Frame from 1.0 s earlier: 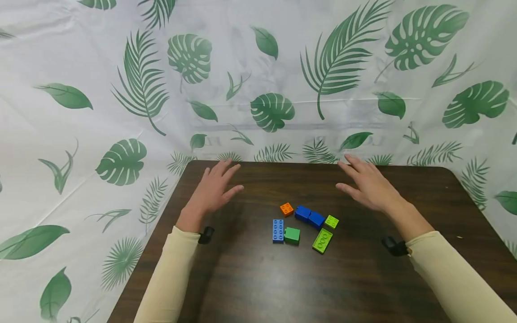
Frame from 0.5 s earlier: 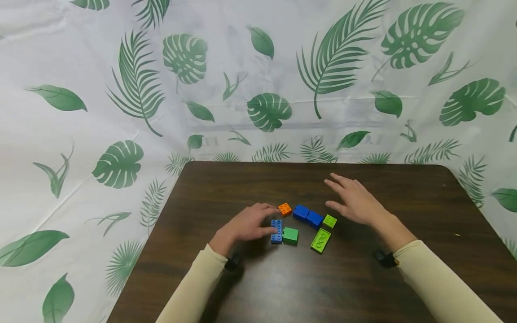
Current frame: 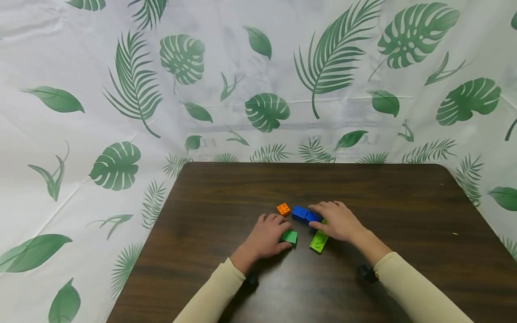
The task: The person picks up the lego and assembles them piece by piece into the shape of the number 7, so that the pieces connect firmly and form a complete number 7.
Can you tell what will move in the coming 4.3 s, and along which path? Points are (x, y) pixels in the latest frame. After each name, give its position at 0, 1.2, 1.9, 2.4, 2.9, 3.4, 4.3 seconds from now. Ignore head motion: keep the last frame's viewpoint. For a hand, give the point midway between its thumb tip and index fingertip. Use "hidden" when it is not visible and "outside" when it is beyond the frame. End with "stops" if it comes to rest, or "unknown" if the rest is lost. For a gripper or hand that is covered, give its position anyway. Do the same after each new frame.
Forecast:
dark blue square brick: (312, 217) (318, 209) (300, 214) (291, 227) stops
right hand: (312, 216) (318, 208) (306, 216) (295, 227) stops

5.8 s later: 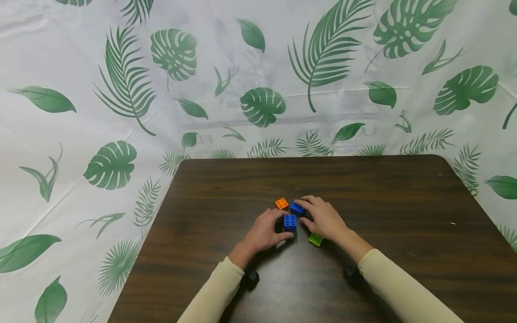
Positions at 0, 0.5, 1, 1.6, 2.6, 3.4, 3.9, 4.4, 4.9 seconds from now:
right hand: (300, 210) (301, 213) (302, 201) (293, 216) (293, 217) (294, 217) (302, 220) (322, 230) (324, 232)

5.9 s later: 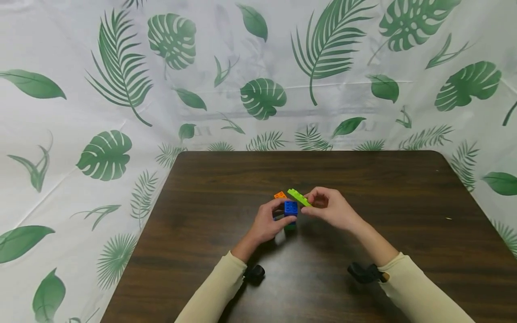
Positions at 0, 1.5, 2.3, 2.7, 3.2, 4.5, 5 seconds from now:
long lime green plate: (299, 197) (285, 205) stops
small lime green square plate: hidden hidden hidden hidden hidden (282, 250) (262, 240)
left hand: (296, 210) (295, 212) (297, 213) (296, 213) (296, 214) (270, 237) (264, 237)
right hand: (308, 207) (295, 212) (296, 212) (295, 212) (311, 199) (287, 256) (269, 244)

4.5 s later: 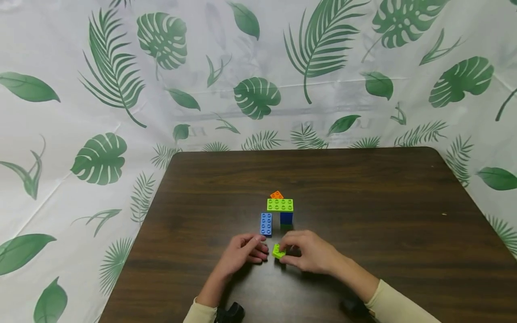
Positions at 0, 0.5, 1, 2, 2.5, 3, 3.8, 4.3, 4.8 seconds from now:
small lime green square plate: (278, 251) (258, 241) (255, 212) (262, 205) (261, 205) (261, 210) stops
long light blue brick: (266, 224) (266, 224) (268, 225) (279, 241) (278, 195) (266, 201) stops
left hand: (266, 237) (260, 238) (254, 209) (259, 201) (262, 198) (261, 196) (264, 197) stops
right hand: (283, 256) (265, 245) (268, 246) (286, 248) (284, 203) (273, 206) (273, 197) stops

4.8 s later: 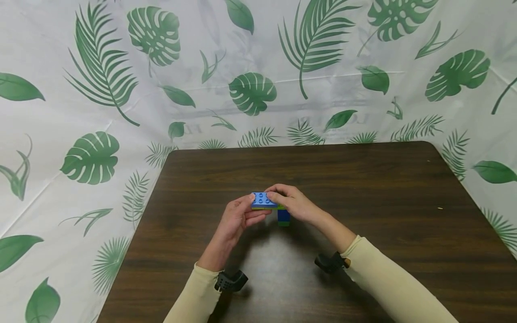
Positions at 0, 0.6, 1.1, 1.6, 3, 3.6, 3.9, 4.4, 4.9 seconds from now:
orange square brick: (273, 191) (273, 191) (273, 191) (273, 191) (289, 192) (285, 196) stops
right hand: (269, 193) (268, 191) (271, 193) (284, 189) (293, 196) (288, 199) stops

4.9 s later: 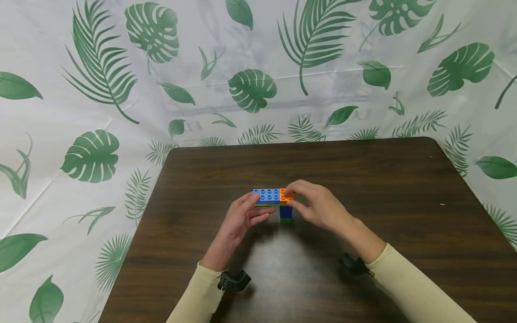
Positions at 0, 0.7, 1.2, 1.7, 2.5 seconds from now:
dark green square brick: (286, 220) (286, 220) (286, 221) (287, 220) (294, 235)
right hand: (288, 201) (289, 201) (289, 202) (291, 199) (298, 191)

